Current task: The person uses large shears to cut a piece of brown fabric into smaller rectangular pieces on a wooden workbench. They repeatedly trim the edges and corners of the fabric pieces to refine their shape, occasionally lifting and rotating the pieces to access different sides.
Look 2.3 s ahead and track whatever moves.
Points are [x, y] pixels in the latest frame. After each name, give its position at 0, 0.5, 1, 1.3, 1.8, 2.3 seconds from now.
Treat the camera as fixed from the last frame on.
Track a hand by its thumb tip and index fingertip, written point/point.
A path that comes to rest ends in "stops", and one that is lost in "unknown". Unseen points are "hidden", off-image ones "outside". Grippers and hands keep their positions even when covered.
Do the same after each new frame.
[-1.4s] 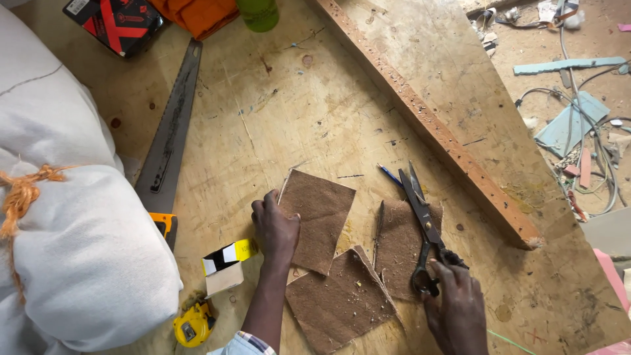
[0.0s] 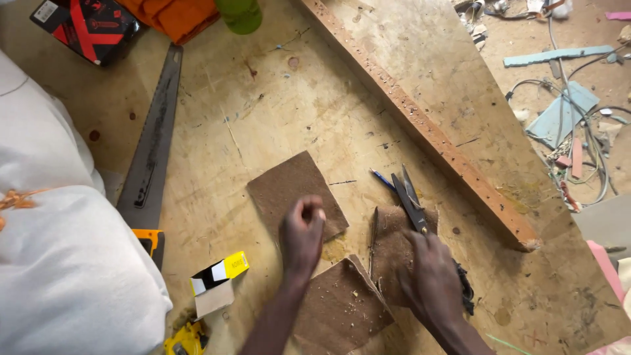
large black shears: [419, 219] [420, 232] [431, 249] [402, 286] [380, 293] [413, 270]
brown rectangular fabric piece: [294, 195] [294, 210] [298, 210] stops
left hand: [323, 213]/[323, 204] [341, 240]/[345, 239] [336, 242]/[345, 238] [335, 244]/[345, 239] [333, 249]/[343, 241] [332, 253]/[337, 251]
right hand: [394, 264]/[404, 234] [423, 292]/[434, 261] [447, 302]/[439, 246] [421, 349]/[411, 288] [398, 349]/[384, 294] [430, 331]/[435, 284]

